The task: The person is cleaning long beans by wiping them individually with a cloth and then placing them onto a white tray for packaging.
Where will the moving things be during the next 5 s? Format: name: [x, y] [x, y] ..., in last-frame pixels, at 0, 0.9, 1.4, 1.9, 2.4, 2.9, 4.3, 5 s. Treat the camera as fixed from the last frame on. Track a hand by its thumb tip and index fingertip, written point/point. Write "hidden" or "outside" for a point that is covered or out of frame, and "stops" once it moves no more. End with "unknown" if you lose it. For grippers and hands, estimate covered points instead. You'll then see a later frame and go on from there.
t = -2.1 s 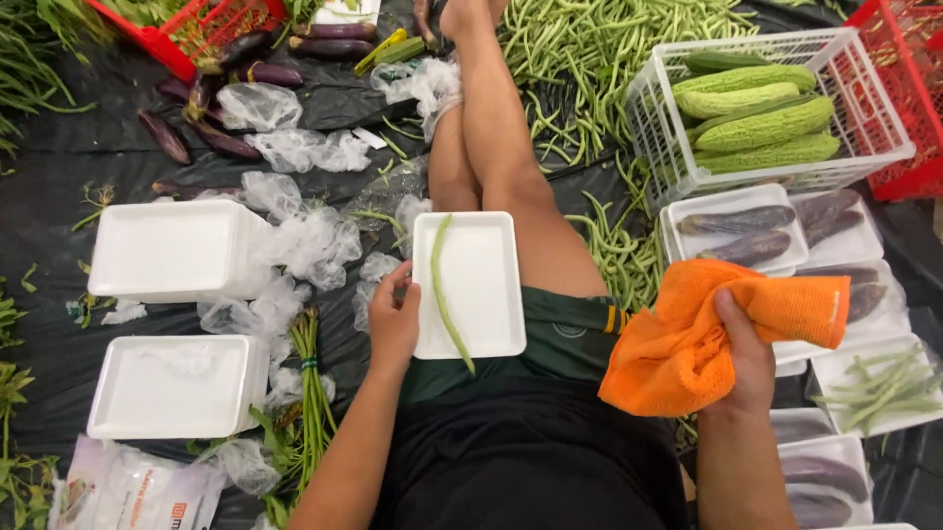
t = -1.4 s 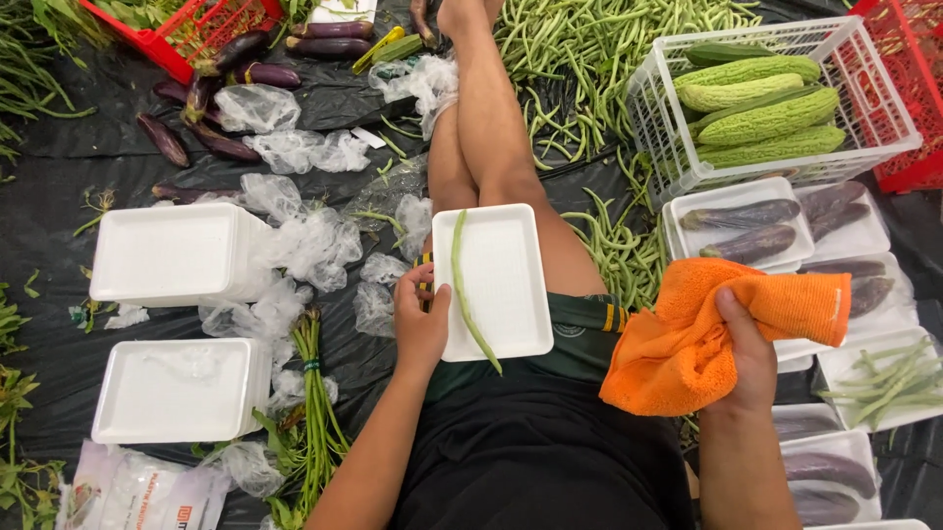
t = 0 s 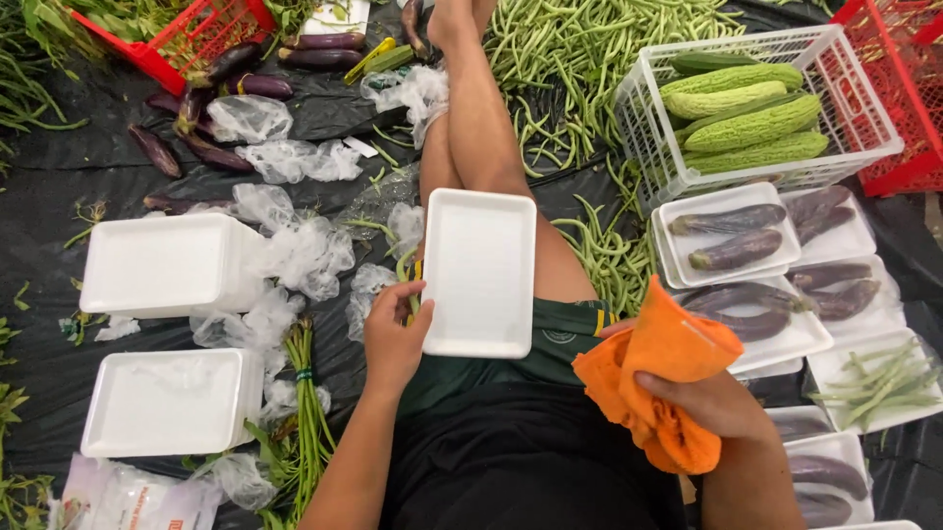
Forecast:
white foam tray: [479, 274] [465, 307] [510, 303] [499, 294] [494, 295] [478, 298] [457, 295] [491, 289]
green long bean: hidden hidden [432, 298] [415, 293] [418, 303] [408, 301] [378, 296] [420, 292]
orange cloth: [663, 375] [683, 379] [675, 381] [671, 374] [672, 375] [659, 369] [675, 385] [660, 390]
left hand: [428, 308]/[422, 289] [405, 367]/[399, 352] [459, 340]/[458, 324] [454, 345]/[455, 337] [455, 347]/[456, 340] [445, 342]/[442, 334] [403, 335]/[385, 338] [447, 326]/[447, 320]
right hand: [639, 385]/[618, 338] [660, 394]/[639, 340] [646, 383]/[634, 338] [642, 386]/[628, 341] [646, 381]/[631, 340] [644, 376]/[643, 360] [646, 406]/[632, 354] [627, 404]/[616, 362]

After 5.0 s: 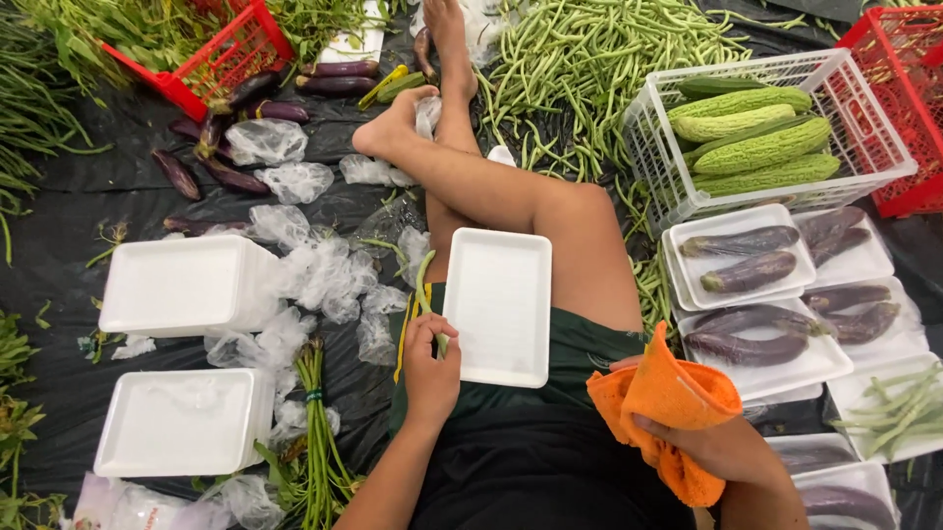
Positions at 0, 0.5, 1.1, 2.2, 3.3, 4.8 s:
green long bean: [426, 309] [422, 307] [419, 265] [627, 395] [586, 346] [528, 377]
orange cloth: [667, 409] [667, 409] [676, 384] [672, 381] [762, 362] [592, 442]
left hand: [453, 344]/[453, 338] [445, 345]/[449, 339] [470, 389]/[461, 410] [561, 475]/[569, 471] [529, 410]/[544, 394] [542, 393]/[549, 357]
right hand: [634, 423]/[622, 381] [637, 422]/[624, 376] [692, 404]/[664, 358] [754, 324]/[694, 309] [899, 324]/[848, 308] [554, 453]/[553, 410]

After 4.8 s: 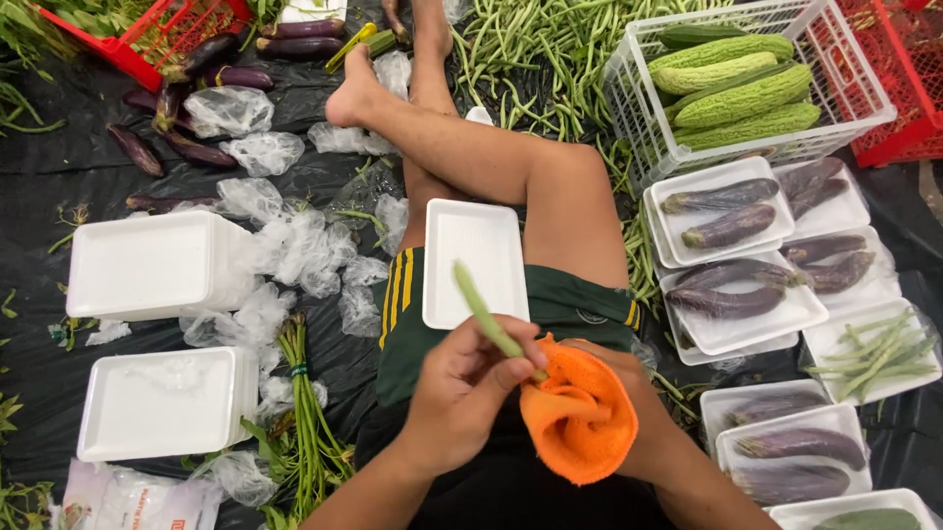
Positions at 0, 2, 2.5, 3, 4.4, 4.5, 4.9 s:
white foam tray: [474, 265] [474, 265] [477, 266] [452, 274] [501, 305] stops
green long bean: [513, 350] [348, 320] [408, 270] [379, 308] [370, 309] [418, 283] [434, 390]
orange cloth: [579, 412] [675, 399] [617, 387] [628, 388] [760, 381] [713, 349] [616, 314]
left hand: [527, 366]/[533, 329] [326, 274]/[333, 244] [437, 280]/[412, 287] [400, 298]/[396, 318] [374, 315]/[398, 288] [426, 325]/[434, 299] [572, 354]/[591, 290]
right hand: [541, 425]/[540, 382] [643, 374]/[638, 369] [598, 398]/[584, 369] [618, 378]/[592, 364] [738, 360]/[706, 341] [741, 342]/[687, 308] [639, 279]/[613, 263]

